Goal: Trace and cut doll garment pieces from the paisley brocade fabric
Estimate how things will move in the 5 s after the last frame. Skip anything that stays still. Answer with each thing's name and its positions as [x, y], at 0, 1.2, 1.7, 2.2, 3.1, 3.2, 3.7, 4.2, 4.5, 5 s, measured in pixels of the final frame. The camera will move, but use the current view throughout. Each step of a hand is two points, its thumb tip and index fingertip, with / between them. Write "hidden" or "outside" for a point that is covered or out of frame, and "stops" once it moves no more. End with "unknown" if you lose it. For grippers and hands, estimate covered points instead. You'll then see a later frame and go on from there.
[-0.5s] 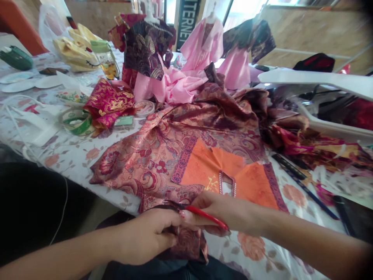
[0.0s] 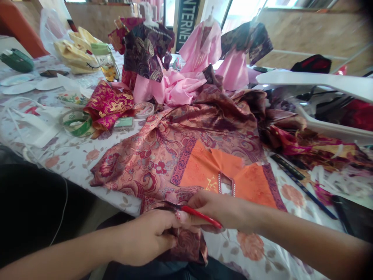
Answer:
red-handled scissors: [191, 212] [227, 205] [207, 189] [207, 188] [245, 166] [262, 169] [254, 161] [266, 162] [265, 177] [252, 185]
small paisley brocade offcut: [185, 241] [160, 242] [138, 193] [123, 159] [120, 162] stops
left hand: [177, 244]/[211, 238] [170, 221]/[174, 224] unknown
right hand: [172, 218]/[203, 231] [204, 207]/[216, 212] [205, 190]/[209, 187] [209, 191]/[209, 188] [243, 174]/[245, 168] [252, 173]/[257, 169] [246, 166]/[253, 164] [260, 164]/[263, 161] [265, 182]/[259, 173] [253, 192]/[254, 187]

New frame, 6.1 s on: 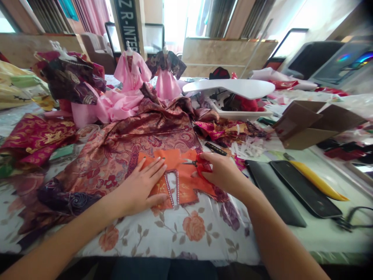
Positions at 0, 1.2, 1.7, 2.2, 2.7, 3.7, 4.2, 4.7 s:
red-handled scissors: [199, 163] [197, 160] [192, 162] [184, 166] [184, 166] [159, 215] [192, 167] [184, 165]
left hand: [168, 197]/[169, 167] [196, 204]/[192, 177] [170, 187]/[173, 163] unknown
right hand: [201, 170]/[198, 166] [197, 165]/[194, 159] [186, 168]/[187, 161] [188, 173]/[186, 169] [185, 172]/[184, 166] [166, 216]/[160, 213] [186, 167]/[188, 163] [185, 170]/[182, 162]

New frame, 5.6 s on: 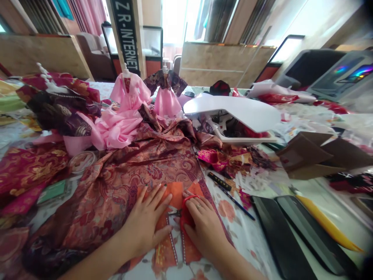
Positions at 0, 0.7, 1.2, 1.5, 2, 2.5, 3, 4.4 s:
red-handled scissors: [184, 212] [185, 211] [245, 205] [233, 205] [228, 205] [222, 215] [224, 215] [194, 224]
right hand: [186, 218]/[182, 207] [185, 216]/[185, 209] [235, 193]/[233, 195] [224, 194]/[227, 200] [219, 208]/[227, 211] [221, 218]/[219, 213] [224, 220]/[219, 212] [195, 230]/[192, 223]

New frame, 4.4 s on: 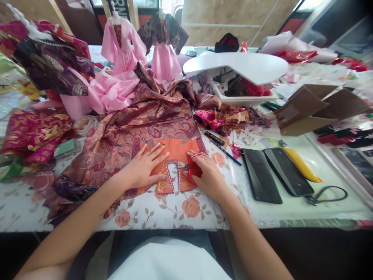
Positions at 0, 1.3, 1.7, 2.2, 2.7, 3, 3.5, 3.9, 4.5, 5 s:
red-handled scissors: [191, 167] [191, 169] [200, 166] [239, 162] [261, 202] [264, 208] [259, 204] [256, 200] [252, 192] [249, 190]
right hand: [191, 171]/[189, 166] [191, 173]/[191, 168] [196, 168]/[198, 162] [230, 155]/[224, 161] [247, 198]/[250, 210] [248, 206]/[256, 220] [248, 206]/[257, 220] [246, 202]/[263, 214] [242, 198]/[265, 200] [241, 197]/[258, 194]

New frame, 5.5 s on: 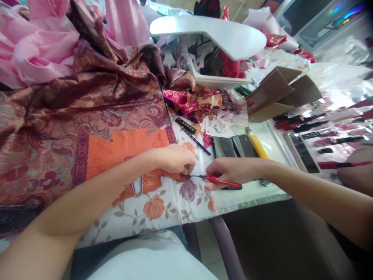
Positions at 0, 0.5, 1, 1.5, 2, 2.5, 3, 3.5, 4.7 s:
red-handled scissors: [214, 180] [213, 181] [212, 181] [211, 185] [210, 184] [209, 184] [209, 185] [208, 185] [212, 185]
right hand: [205, 190]/[221, 182] [202, 189]/[221, 183] [202, 189]/[221, 184] [203, 194]/[220, 189] [200, 194]/[219, 189] [199, 193]/[217, 189] [199, 194]/[218, 190] [197, 194]/[216, 189] [202, 193]/[222, 190]

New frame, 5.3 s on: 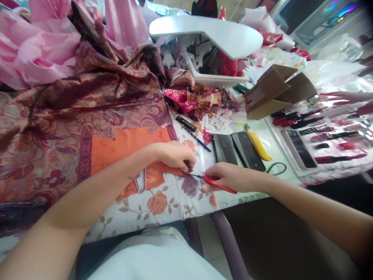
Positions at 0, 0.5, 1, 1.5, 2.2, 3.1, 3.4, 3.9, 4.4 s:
right hand: [201, 191]/[220, 186] [197, 190]/[215, 188] [197, 191]/[212, 194] [194, 191]/[207, 195] [192, 190]/[208, 194] [191, 191]/[211, 189] [191, 188]/[210, 189] [190, 187]/[209, 186] [191, 190]/[207, 192]

